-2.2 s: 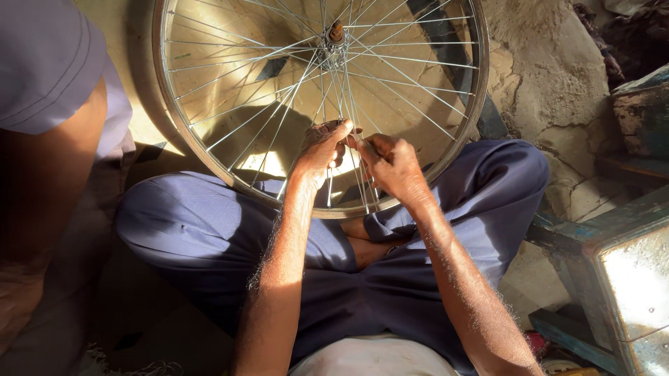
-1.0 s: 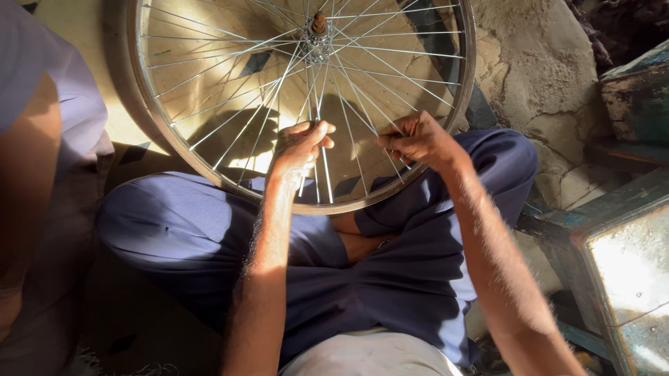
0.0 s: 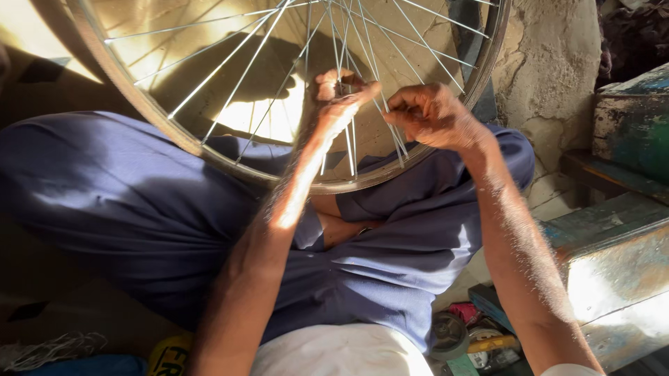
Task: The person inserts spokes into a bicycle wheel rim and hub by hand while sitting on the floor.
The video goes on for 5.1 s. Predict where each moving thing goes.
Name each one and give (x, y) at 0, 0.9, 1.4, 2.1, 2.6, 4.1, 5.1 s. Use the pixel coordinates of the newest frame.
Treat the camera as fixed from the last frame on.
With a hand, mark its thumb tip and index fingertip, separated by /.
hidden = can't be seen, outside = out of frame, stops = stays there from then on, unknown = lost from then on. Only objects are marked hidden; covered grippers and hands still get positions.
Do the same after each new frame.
spoked bicycle wheel: (303, 21) (313, 9) (314, 11) (309, 11) outside outside outside
left hand: (370, 86)/(353, 81) (351, 108)/(335, 113) (342, 107)/(333, 112) (343, 105)/(335, 109) (337, 106)/(329, 109) (340, 105)/(333, 106) (346, 110)/(339, 110)
right hand: (389, 119)/(390, 115) (395, 137)/(400, 133) (408, 124)/(427, 120) (393, 123)/(391, 120) (344, 135)/(346, 128) (381, 140)/(387, 133) (402, 69)/(393, 56)

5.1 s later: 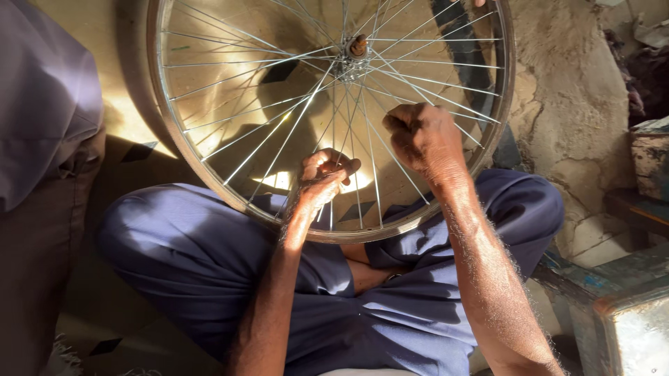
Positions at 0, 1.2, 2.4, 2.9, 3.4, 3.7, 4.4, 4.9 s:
spoked bicycle wheel: (340, 68) (335, 74) (343, 36) (334, 47) (346, 54) (342, 40) (350, 59) (345, 62)
left hand: (353, 164)/(348, 164) (332, 171)/(332, 175) (331, 185)/(338, 170) (346, 192)/(339, 171) (354, 188)/(347, 164) (342, 146)/(334, 133) (331, 144)/(333, 136) (332, 183)/(340, 183)
right hand: (397, 128)/(388, 119) (337, 152)/(341, 140) (386, 153)/(381, 138) (348, 154)/(350, 139) (392, 138)/(379, 134) (374, 103)/(378, 94) (359, 113)/(351, 107) (467, 87)/(459, 84)

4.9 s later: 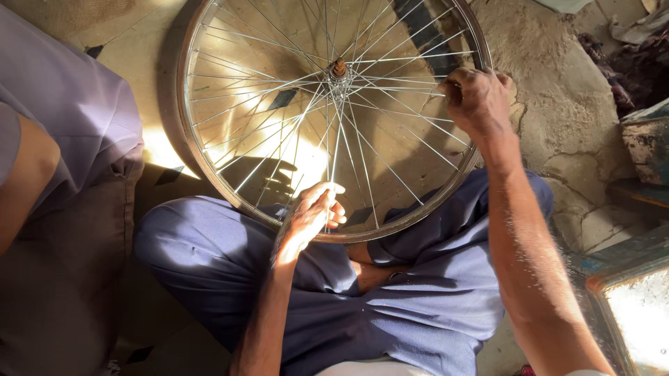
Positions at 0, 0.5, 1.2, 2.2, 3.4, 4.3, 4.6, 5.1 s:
spoked bicycle wheel: (336, 84) (324, 79) (334, 85) (339, 92) (338, 81) (318, 123) (326, 122) (325, 120)
thin silver spoke: hidden hidden hidden (357, 170) (356, 161) (337, 159) (341, 156) (332, 158)
left hand: (335, 192)/(343, 191) (321, 187)/(334, 181) (355, 141)/(347, 132) (361, 180)/(360, 181) (327, 206)/(324, 189) (338, 158)/(331, 163) (311, 151)/(318, 152) (315, 158)/(317, 163)
right hand: (449, 92)/(442, 91) (427, 135)/(434, 121) (387, 160)/(380, 155) (352, 198)/(350, 193) (359, 209)/(363, 209) (333, 193)/(332, 194) (336, 187)/(336, 191) (327, 198)/(329, 198)

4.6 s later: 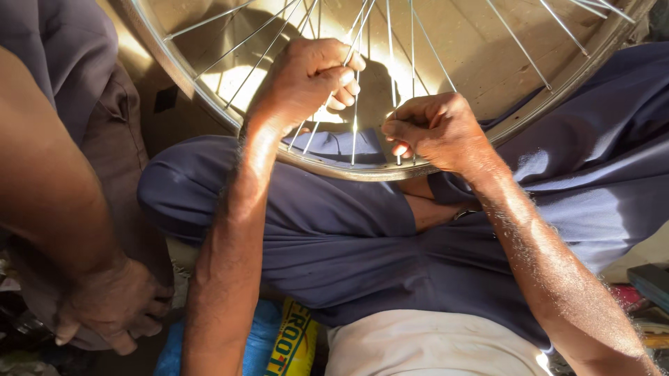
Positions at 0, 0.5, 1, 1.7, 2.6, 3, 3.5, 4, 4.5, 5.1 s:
spoked bicycle wheel: (371, 21) (368, 16) outside outside outside (332, 22) outside (340, 42) (348, 14) outside
thin silver spoke: (393, 78) (379, 79) (383, 70) hidden hidden hidden hidden hidden hidden hidden
left hand: (349, 73)/(358, 72) (354, 81)/(358, 88) (352, 94)/(355, 105) (362, 92)/(363, 102) (363, 88)/(363, 94) (369, 86)/(372, 95) (378, 97)/(378, 105) (372, 80)/(374, 89) (369, 86)/(375, 92) (366, 80)/(370, 87)
right hand: (385, 127)/(385, 131) (373, 140)/(374, 138) (376, 140)/(380, 142) (418, 116)/(452, 85) (421, 58)/(434, 15) (456, 186)/(463, 184) (471, 173)/(479, 153) (487, 219)/(481, 205) (426, 197)/(427, 185) (404, 122)/(401, 116)

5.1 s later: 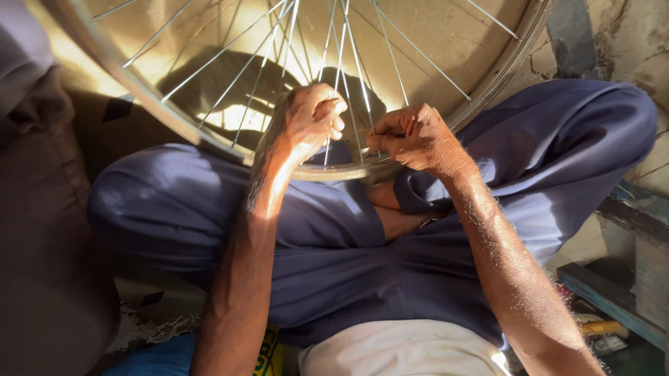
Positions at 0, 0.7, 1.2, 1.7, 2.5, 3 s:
spoked bicycle wheel: (308, 21) (306, 20) (315, 19) outside outside outside
left hand: (337, 102)/(341, 109) (335, 112)/(337, 119) (337, 131)/(336, 135) (332, 130)/(333, 134) (346, 200)/(335, 184) (353, 191)/(336, 190)
right hand: (372, 145)/(370, 139) (377, 130)/(379, 125) (384, 143)/(382, 140) (348, 142)/(350, 121) (329, 81)/(334, 97) (334, 84)/(339, 94)

